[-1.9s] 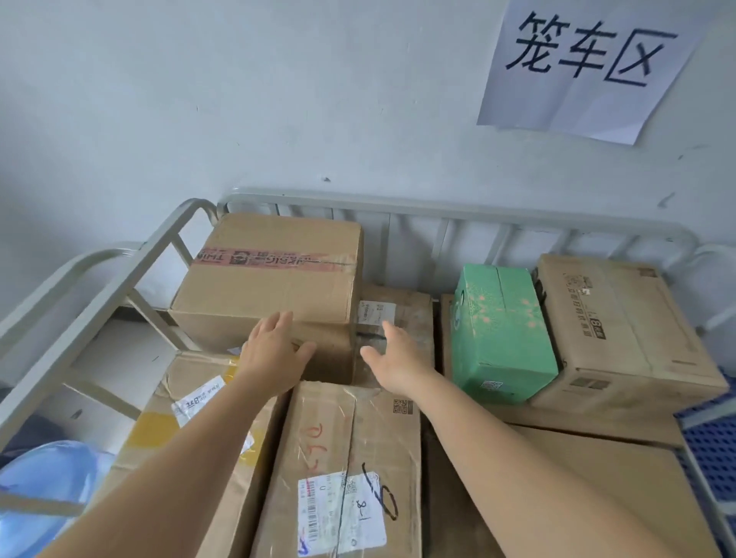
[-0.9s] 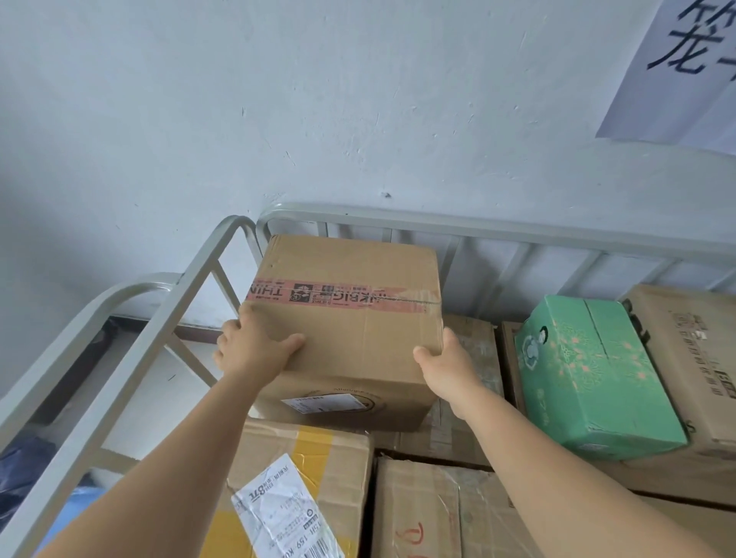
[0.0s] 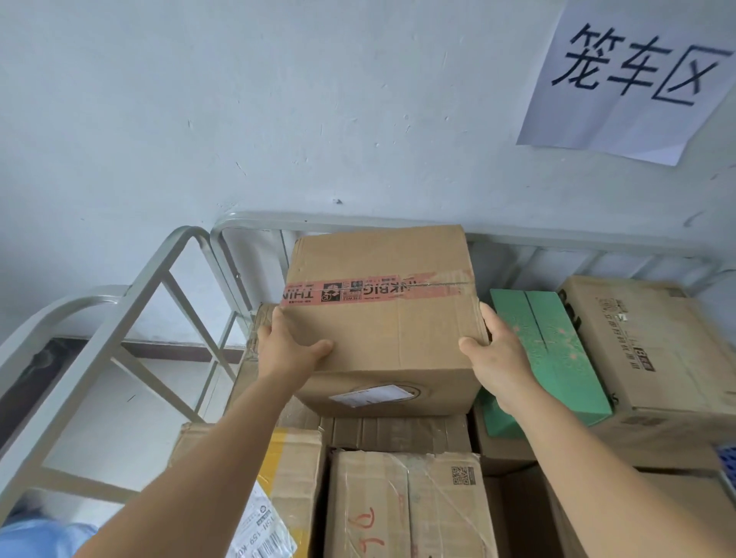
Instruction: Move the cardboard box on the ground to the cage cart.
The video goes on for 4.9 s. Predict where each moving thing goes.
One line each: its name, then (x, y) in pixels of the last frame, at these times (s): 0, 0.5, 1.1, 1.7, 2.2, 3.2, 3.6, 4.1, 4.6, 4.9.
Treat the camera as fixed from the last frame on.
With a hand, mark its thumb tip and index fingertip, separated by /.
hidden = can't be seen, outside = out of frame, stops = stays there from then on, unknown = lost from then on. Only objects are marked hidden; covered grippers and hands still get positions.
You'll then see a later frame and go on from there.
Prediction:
large cardboard box with round logo and red tape: (382, 316) (358, 333) (359, 343) (362, 350) (360, 354) (332, 342) (332, 342) (332, 340) (342, 340) (333, 334)
left hand: (331, 341)/(286, 310) (308, 352)/(263, 301) (297, 366)/(257, 335) (305, 270)/(267, 276) (295, 338)/(274, 340) (272, 320)/(232, 302) (271, 320)/(236, 295) (272, 335)/(237, 325) (313, 378)/(283, 347) (390, 492)/(351, 428)
right hand: (463, 338)/(480, 299) (435, 357)/(451, 318) (426, 394)/(438, 354) (443, 286)/(447, 291) (427, 342)/(439, 338) (398, 320)/(419, 297) (396, 321)/(417, 299) (404, 332)/(419, 326) (419, 393)/(445, 370) (440, 490)/(474, 438)

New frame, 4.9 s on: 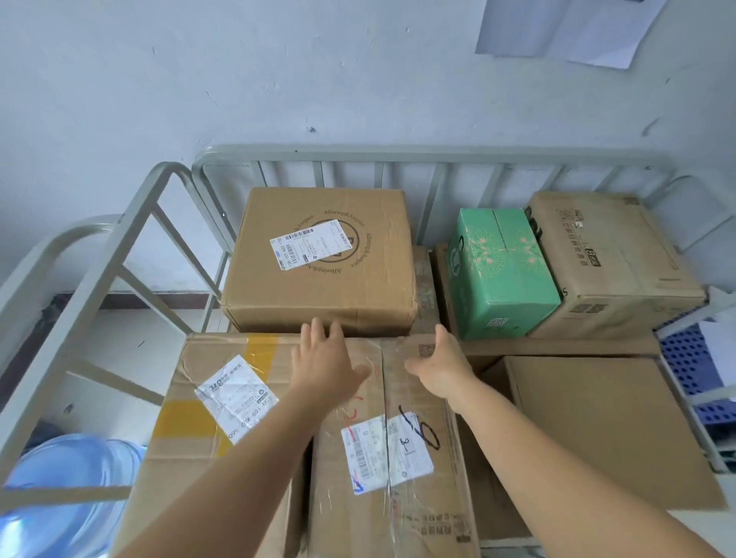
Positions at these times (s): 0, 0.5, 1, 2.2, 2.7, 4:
cardboard box with red and black handwriting: (389, 443) (384, 436) (381, 436) (661, 411) (653, 413) (683, 398)
cardboard box with yellow tape: (219, 431) (219, 431) (219, 431) (219, 431) (219, 431) (242, 425)
left hand: (365, 359)/(331, 317) (377, 451)/(338, 404) (384, 449)/(350, 404) (693, 423)/(671, 383) (655, 424)/(622, 373) (260, 444)/(231, 400)
right hand: (407, 358)/(437, 322) (429, 441)/(449, 397) (462, 450)/(471, 389) (733, 420)/outside (698, 410)/(731, 393) (295, 455)/(324, 411)

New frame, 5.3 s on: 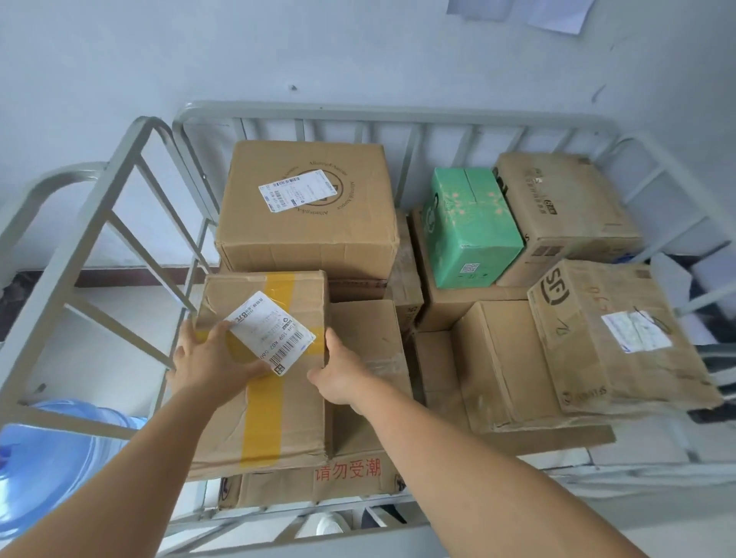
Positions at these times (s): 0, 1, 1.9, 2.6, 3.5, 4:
large cardboard box with round logo and red tape: (308, 209) (308, 209) (308, 209) (308, 209) (312, 216) (295, 200)
cardboard box with yellow tape: (262, 366) (488, 350) (505, 353) (530, 322) (530, 322) hidden
left hand: (270, 366)/(226, 322) (533, 355)/(506, 300) (551, 342)/(510, 301) (377, 293)/(339, 255) (244, 219)/(214, 210) (231, 196)/(200, 187)
right hand: (312, 365)/(333, 323) (582, 339)/(611, 306) (617, 332)/(635, 313) (448, 277)/(464, 243) (371, 212)/(393, 202) (352, 189)/(373, 181)

